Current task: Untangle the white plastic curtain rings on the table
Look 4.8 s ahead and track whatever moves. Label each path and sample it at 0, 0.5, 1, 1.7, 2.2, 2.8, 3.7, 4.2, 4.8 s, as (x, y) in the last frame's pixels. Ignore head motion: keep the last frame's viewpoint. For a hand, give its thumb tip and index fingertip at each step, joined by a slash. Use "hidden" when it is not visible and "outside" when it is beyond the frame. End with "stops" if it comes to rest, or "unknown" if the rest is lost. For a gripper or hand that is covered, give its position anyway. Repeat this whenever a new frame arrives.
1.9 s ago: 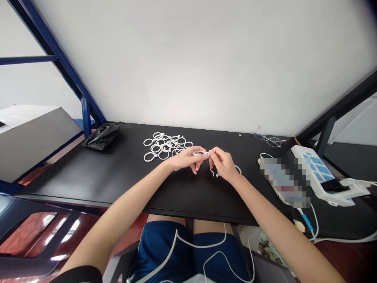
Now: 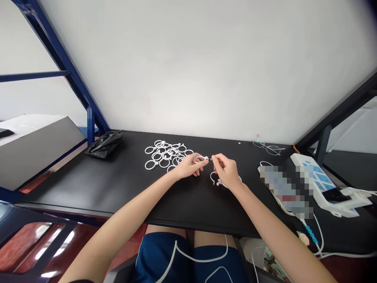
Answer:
left hand: (209, 161)/(206, 162) (209, 161)/(205, 165) (209, 162)/(205, 165) (212, 167)/(208, 170) stops
right hand: (213, 158)/(212, 163) (213, 158)/(210, 161) (214, 162)/(211, 168) (213, 165)/(212, 172) (212, 165)/(212, 172) (212, 163)/(215, 173) (212, 164)/(212, 172) stops

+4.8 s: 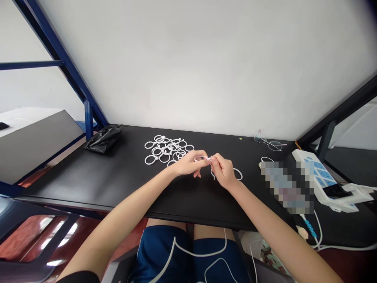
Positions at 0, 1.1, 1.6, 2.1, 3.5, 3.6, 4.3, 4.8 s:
white plastic curtain ring: (201, 159) (191, 154) (192, 157) (197, 160) (197, 160) (197, 160) (197, 160) hidden
white plastic curtain ring: (216, 172) (216, 172) (212, 167) (212, 163) (211, 159) stops
left hand: (212, 161)/(208, 166) (197, 157)/(193, 153) (198, 161)/(193, 156) (198, 162)/(193, 155) (207, 166)/(210, 161) (207, 166)/(209, 163) (205, 164)/(207, 161) (205, 161)/(206, 161)
right hand: (212, 159)/(212, 167) (218, 154)/(226, 162) (214, 158)/(218, 164) (214, 162)/(212, 157) (213, 156)/(207, 155) stops

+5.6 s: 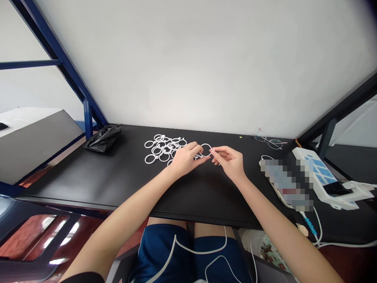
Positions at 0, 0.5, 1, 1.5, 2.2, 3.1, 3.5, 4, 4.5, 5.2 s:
left hand: (208, 156)/(201, 154) (209, 155)/(202, 154) (208, 154)/(202, 154) (208, 155)/(203, 154) (208, 155)/(204, 154) (212, 159)/(208, 154) (211, 159)/(207, 154) (211, 157)/(207, 158) (212, 158)/(208, 160) (212, 158)/(207, 161)
right hand: (212, 153)/(212, 151) (212, 153)/(213, 155) (212, 152)/(214, 154) (214, 153)/(212, 158) (215, 152)/(214, 158) (212, 155)/(210, 159) (216, 154)/(211, 158) (215, 155)/(214, 162) (214, 156)/(216, 165) (214, 157)/(216, 166)

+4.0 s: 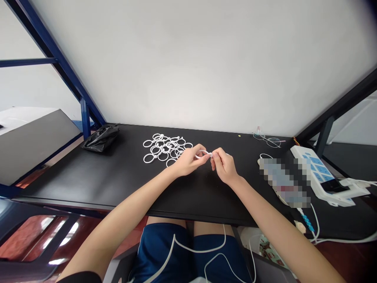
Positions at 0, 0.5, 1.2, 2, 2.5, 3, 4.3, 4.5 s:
left hand: (209, 155)/(205, 156) (210, 156)/(206, 159) (210, 157)/(206, 159) (210, 157)/(206, 160) (210, 157)/(206, 160) (210, 156)/(206, 160) (204, 165)/(200, 156) (204, 165)/(199, 156)
right hand: (214, 154)/(213, 161) (213, 155)/(215, 164) (213, 156)/(215, 165) (213, 156)/(216, 165) (213, 156)/(215, 165) (213, 155)/(214, 164) (219, 159)/(215, 153) (220, 157)/(216, 152)

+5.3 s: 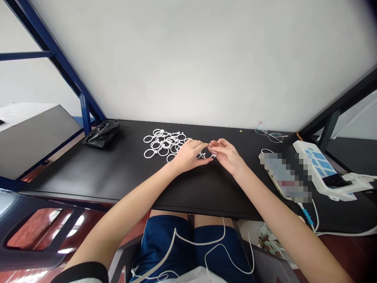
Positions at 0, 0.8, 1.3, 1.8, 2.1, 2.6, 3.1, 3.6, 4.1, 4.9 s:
white plastic curtain ring: (212, 148) (202, 151) (200, 151) (199, 148) (199, 149) (200, 151) (200, 152) (200, 152) (200, 152) (186, 147)
left hand: (212, 158)/(210, 147) (209, 154)/(204, 148) (209, 155)/(203, 152) (211, 154)/(205, 149) (210, 155)/(200, 152) (211, 154)/(202, 154) (212, 156)/(201, 155) (211, 155)/(201, 155) (212, 155)/(200, 155) (198, 151)/(188, 146)
right hand: (213, 148)/(219, 144) (209, 152)/(211, 150) (208, 154)/(208, 151) (208, 151)/(208, 150) (208, 152)/(208, 155) (211, 152)/(211, 156) (212, 153)/(210, 156) (212, 153)/(209, 156) (212, 154)/(210, 156) (215, 151)/(214, 152)

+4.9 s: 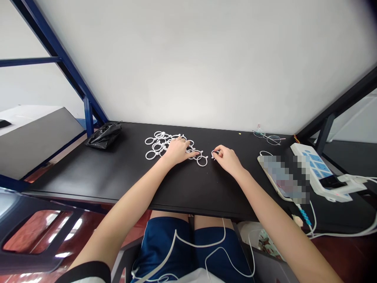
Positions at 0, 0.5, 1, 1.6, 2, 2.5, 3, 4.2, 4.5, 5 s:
white plastic curtain ring: (202, 161) (202, 161) (208, 161) (198, 167) (195, 167) stops
white plastic curtain ring: (217, 155) (215, 158) (213, 157) (213, 153) (208, 150) (204, 151) (201, 151) (198, 152) stops
left hand: (198, 153)/(188, 148) (199, 148)/(190, 148) (200, 147)/(194, 153) (203, 153)/(198, 154) (208, 158)/(211, 145) (205, 157)/(206, 147) (203, 156)/(204, 146) (208, 149)/(204, 155) stops
right hand: (214, 153)/(214, 154) (212, 154)/(215, 159) (208, 155)/(213, 160) (211, 154)/(213, 158) (212, 145)/(214, 151) (213, 142)/(212, 149) (208, 153)/(206, 155) (207, 154)/(211, 163) (207, 155)/(209, 162) (208, 154)/(207, 161)

